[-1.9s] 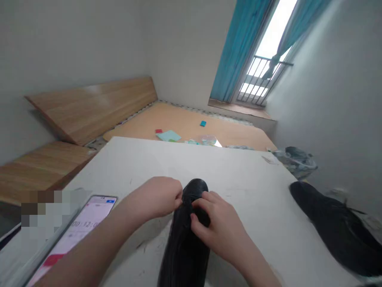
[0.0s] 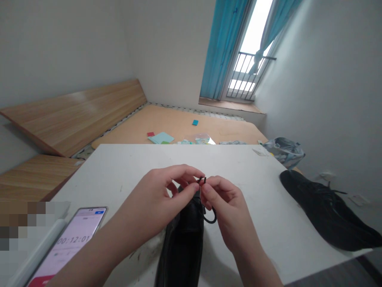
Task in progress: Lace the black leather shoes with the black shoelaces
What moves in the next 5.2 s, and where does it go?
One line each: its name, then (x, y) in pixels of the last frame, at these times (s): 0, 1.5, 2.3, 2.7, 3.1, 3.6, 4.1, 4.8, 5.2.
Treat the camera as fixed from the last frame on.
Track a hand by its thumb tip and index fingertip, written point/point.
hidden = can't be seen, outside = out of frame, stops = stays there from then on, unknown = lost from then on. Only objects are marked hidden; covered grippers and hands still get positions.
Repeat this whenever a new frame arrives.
black shoelace: (204, 195) (200, 205) (204, 195) (205, 190) (212, 190) (189, 200) (201, 211) (199, 203) (180, 208)
left hand: (197, 185)/(204, 182) (197, 217)/(195, 212) (199, 221)/(193, 203) (200, 207)/(204, 214) (204, 184)/(193, 205) (193, 183)/(190, 184) (196, 216)/(199, 221) (192, 183)/(175, 202) (167, 210)/(161, 226)
right hand: (200, 184)/(200, 192) (199, 198)/(204, 219) (214, 173)/(208, 191) (213, 169)/(207, 182) (236, 158)/(230, 164) (217, 206)/(214, 210) (205, 217)/(204, 225) (219, 188)/(208, 202) (188, 219)/(181, 223)

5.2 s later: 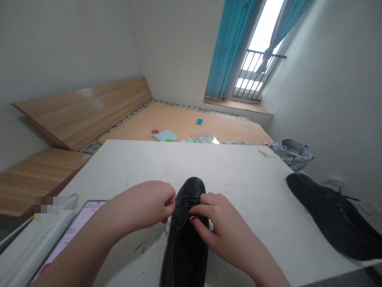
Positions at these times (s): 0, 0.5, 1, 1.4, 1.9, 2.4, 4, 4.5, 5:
black shoelace: (186, 206) (186, 206) (187, 206) (196, 201) (206, 197) (212, 200) (216, 209) (209, 214) (222, 223)
left hand: (174, 207)/(167, 222) (176, 205)/(177, 214) (179, 206)/(179, 214) (185, 200)/(183, 209) (203, 191)/(205, 203) (210, 186)/(213, 191) (196, 228)/(209, 208) (202, 217)/(203, 206) (203, 231)/(201, 203)
right hand: (194, 217)/(187, 220) (189, 215)/(186, 214) (192, 216)/(186, 214) (206, 197)/(205, 205) (208, 186)/(207, 193) (217, 186)/(214, 184) (223, 188)/(219, 211) (216, 217)/(207, 263) (265, 170)/(265, 212)

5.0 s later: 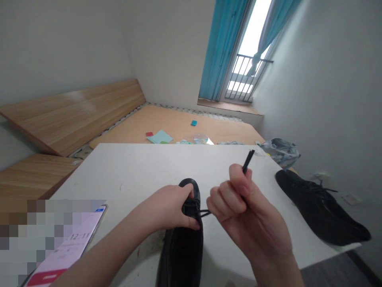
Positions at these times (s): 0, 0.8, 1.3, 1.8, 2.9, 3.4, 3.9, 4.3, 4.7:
black shoelace: (208, 212) (200, 175) (193, 195) (193, 194) (190, 208) (191, 209) (191, 209) (191, 210) (189, 208)
left hand: (197, 227)/(195, 201) (202, 178)/(195, 200) (199, 170)/(194, 194) (200, 185)/(198, 206) (164, 208)/(156, 230) (183, 214)/(179, 223) (181, 208)/(171, 223) (171, 213)/(163, 229) (181, 208)/(175, 232)
right hand: (243, 164)/(244, 201) (207, 152)/(201, 164) (198, 201)/(201, 206) (192, 195)/(196, 203) (216, 193)/(211, 198) (202, 209)/(203, 214) (204, 206)/(213, 219) (217, 220)/(209, 228) (197, 199)/(193, 208)

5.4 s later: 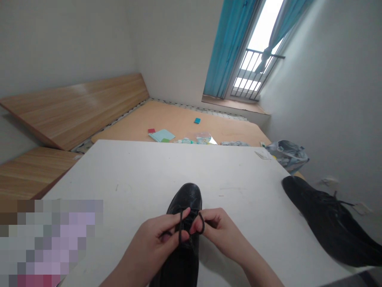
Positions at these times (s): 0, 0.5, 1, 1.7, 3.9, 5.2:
black leather shoe: (181, 240) (181, 240) (181, 240) (181, 240) (275, 212) (282, 213)
black shoelace: (190, 223) (193, 224) (189, 224) (189, 222) (279, 202) (279, 202)
left hand: (187, 229)/(191, 223) (185, 233)/(193, 235) (187, 230)/(178, 237) (178, 212)/(169, 233) unknown
right hand: (191, 224)/(191, 238) (182, 235)/(194, 239) (194, 228)/(198, 230) (215, 226)/(207, 229) (278, 225)/(292, 218) unknown

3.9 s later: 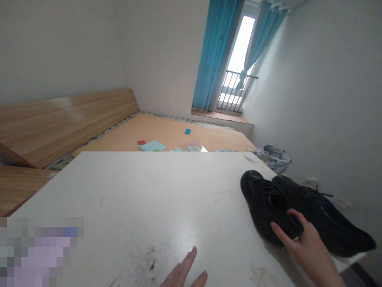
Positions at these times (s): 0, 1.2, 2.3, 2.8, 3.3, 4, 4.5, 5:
black leather shoe: (325, 217) hidden hidden (168, 271) outside (147, 264) (144, 267) (150, 259)
black shoelace: (313, 192) (313, 192) (313, 192) (313, 192) (313, 192) (186, 212) (201, 207) (203, 205)

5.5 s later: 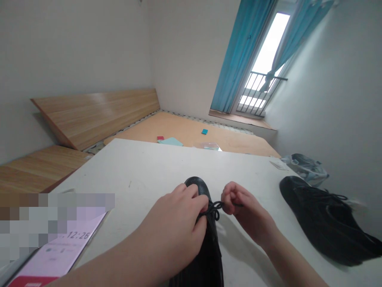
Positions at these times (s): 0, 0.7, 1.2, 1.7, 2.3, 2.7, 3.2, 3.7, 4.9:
black leather shoe: (201, 242) (201, 242) (204, 241) (206, 240) (211, 243) (209, 243) (211, 244) (211, 244) (203, 244)
black shoelace: (216, 208) (215, 215) (209, 212) (210, 219) (222, 217) (214, 214) (225, 224) (232, 209) (206, 212)
left hand: (202, 212)/(204, 221) (200, 228)/(205, 222) (186, 225)/(195, 226) (203, 229)/(200, 232) (211, 164)/(195, 225) (198, 212)/(196, 225) (227, 199)/(214, 228) (223, 191)/(201, 248) (196, 211)/(193, 221)
right hand: (234, 192)/(226, 196) (209, 233)/(204, 214) (223, 230)/(210, 217) (216, 231)/(213, 224) (251, 192)/(254, 211) (215, 209)/(218, 213) (218, 207)/(222, 214) (262, 190)/(262, 192) (212, 212)/(213, 212)

